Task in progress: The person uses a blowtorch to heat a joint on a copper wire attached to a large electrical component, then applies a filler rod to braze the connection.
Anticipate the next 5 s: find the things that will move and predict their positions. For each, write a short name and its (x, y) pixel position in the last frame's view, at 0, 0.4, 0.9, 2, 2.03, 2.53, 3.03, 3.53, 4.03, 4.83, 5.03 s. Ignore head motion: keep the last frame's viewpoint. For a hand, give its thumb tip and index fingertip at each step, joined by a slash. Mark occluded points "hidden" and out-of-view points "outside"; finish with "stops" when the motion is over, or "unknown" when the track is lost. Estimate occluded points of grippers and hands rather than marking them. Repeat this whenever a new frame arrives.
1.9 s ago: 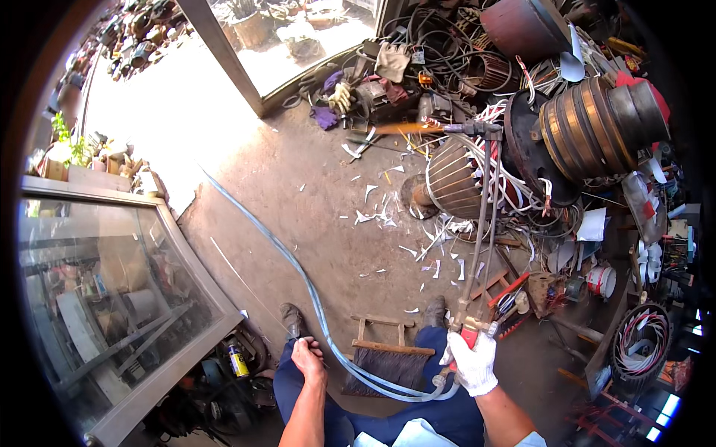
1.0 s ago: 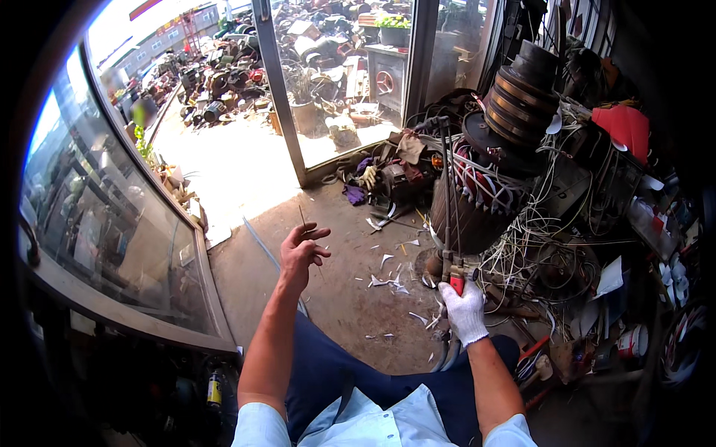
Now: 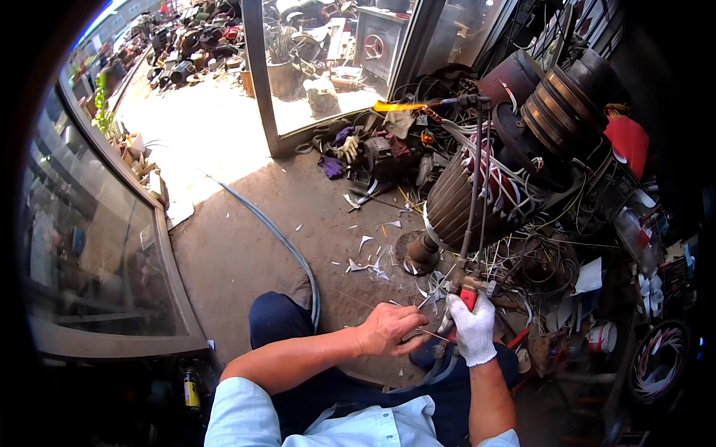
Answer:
gas blowtorch with red handle: (470, 240) (500, 198) (526, 219) (481, 242) (482, 241) (478, 242) (476, 242) (480, 248) (493, 240) (483, 236) (481, 236)
thin metal filler rod: (403, 321) (362, 267) (300, 230) (405, 326) (405, 326) (406, 329) (407, 330) (408, 301) (371, 234) (355, 274) (354, 219)
left hand: (422, 339)/(427, 322) (370, 279)/(364, 277) (307, 237)/(319, 234) (436, 364)/(445, 342) (437, 366)/(446, 343) (434, 367)/(447, 347) (436, 364)/(446, 347) (425, 314)/(431, 300) (383, 227)/(372, 231) (360, 273)/(356, 274) (361, 224)/(356, 226)
right hand: (451, 296)/(451, 296) (483, 228)/(483, 232) (510, 275)/(511, 266) (461, 298)/(464, 298) (461, 299)/(464, 298) (458, 300)/(459, 305) (457, 301)/(457, 312) (462, 303)/(470, 290) (482, 299)/(492, 283) (471, 297)/(477, 282) (471, 301)/(478, 283)

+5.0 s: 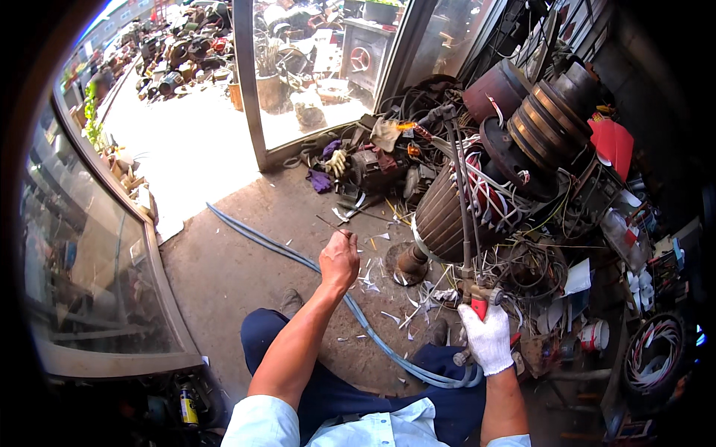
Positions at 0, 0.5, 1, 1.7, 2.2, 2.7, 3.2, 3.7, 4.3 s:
gas blowtorch with red handle: (471, 248) (480, 252) (477, 250) (486, 247) (482, 250) (482, 250) (477, 253) (474, 250) (483, 250)
thin metal filler rod: (345, 234) (294, 223) (375, 242) (424, 356) (425, 354) (435, 332) (396, 258) (225, 231) (230, 194)
left hand: (351, 239)/(347, 240) (305, 213)/(311, 208) (374, 248)/(377, 241) (442, 371)/(455, 352) (445, 371)/(452, 356) (435, 337)/(437, 315) (393, 260)/(395, 254) (184, 233)/(194, 178) (189, 220)/(189, 176)

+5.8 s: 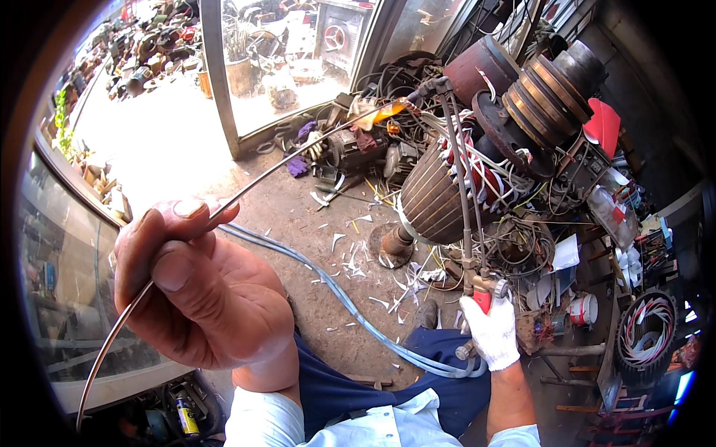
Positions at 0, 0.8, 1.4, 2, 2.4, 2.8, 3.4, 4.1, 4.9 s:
left hand: (155, 280)/(157, 211) (155, 281)/(158, 215) (169, 336)/(154, 218) (172, 343)/(152, 215) (169, 334)/(155, 212) (164, 326)/(160, 214) (160, 283)/(166, 212) stops

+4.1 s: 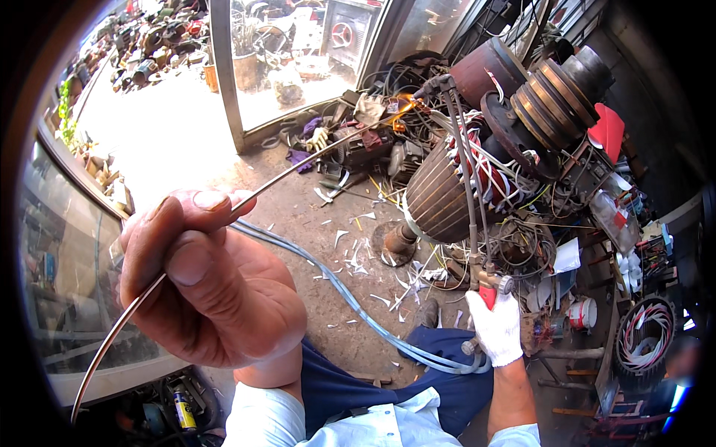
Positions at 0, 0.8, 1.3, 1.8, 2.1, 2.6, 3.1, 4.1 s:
thin metal filler rod: (235, 208) (233, 206) (237, 208) (240, 209) (245, 207) (249, 205) (251, 206) (255, 211)
left hand: (167, 267)/(186, 196) (168, 265)/(180, 194) (174, 269)/(185, 197) (176, 271)/(188, 198) (181, 271)/(193, 196) (187, 271)/(192, 195) (191, 268)/(193, 197) (191, 268)/(196, 195)

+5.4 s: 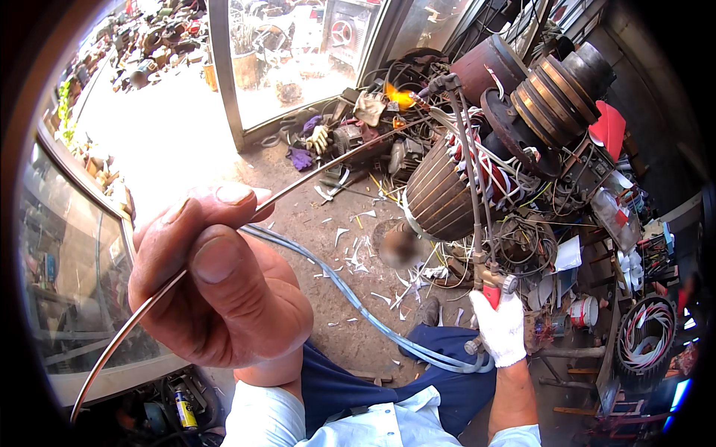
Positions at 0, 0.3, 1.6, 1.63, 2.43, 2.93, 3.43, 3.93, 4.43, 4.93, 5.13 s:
thin metal filler rod: (255, 210) (256, 210) (252, 209) (252, 209) (256, 209) (256, 209) (259, 210) (254, 206) (254, 206) (247, 198) (234, 192)
left hand: (187, 270)/(190, 193) (191, 268)/(195, 192) (192, 267)/(196, 192) (193, 267)/(197, 192) (198, 263)/(200, 186) (196, 263)/(199, 186) (201, 262)/(198, 187) (195, 259)/(193, 186) (195, 259)/(197, 185) (184, 259)/(192, 183) (177, 248)/(182, 173)

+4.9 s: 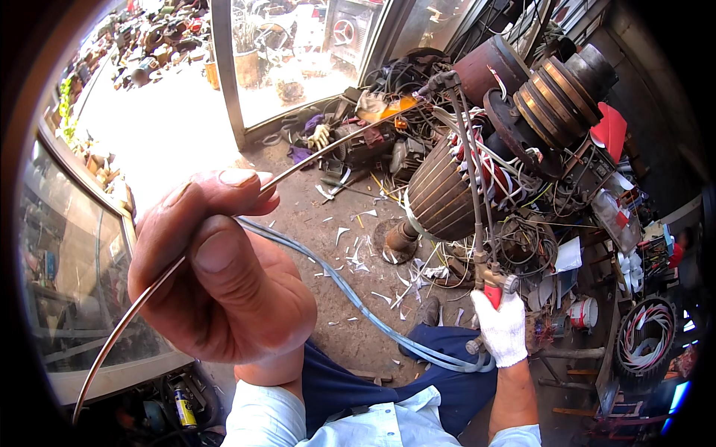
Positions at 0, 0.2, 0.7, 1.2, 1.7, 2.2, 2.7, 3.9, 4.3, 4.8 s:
gas blowtorch with red handle: (484, 229) (485, 229) (487, 231) (483, 228) (486, 230) (480, 230) (483, 228) (491, 225) (514, 217) (504, 218)
thin metal filler rod: (255, 194) (242, 188) (239, 179) (235, 178) (241, 180) (241, 181) (243, 182) (237, 177) (244, 169) (243, 175)
left hand: (190, 256)/(199, 178) (182, 245)/(189, 168) (196, 200)/(187, 155) (194, 201)/(182, 158) (199, 208)/(184, 162) (199, 212)/(183, 164) (202, 212)/(188, 165) (199, 196)/(189, 155) (216, 185)/(195, 150) (211, 191)/(190, 154)
right hand: (476, 297)/(485, 279) (476, 297)/(485, 280) (477, 298)/(486, 281) (476, 295)/(486, 274) (477, 298)/(486, 279) (474, 296)/(483, 277) (475, 294)/(484, 275) (488, 294)/(495, 277) (515, 290)/(522, 271) (509, 288)/(518, 268)

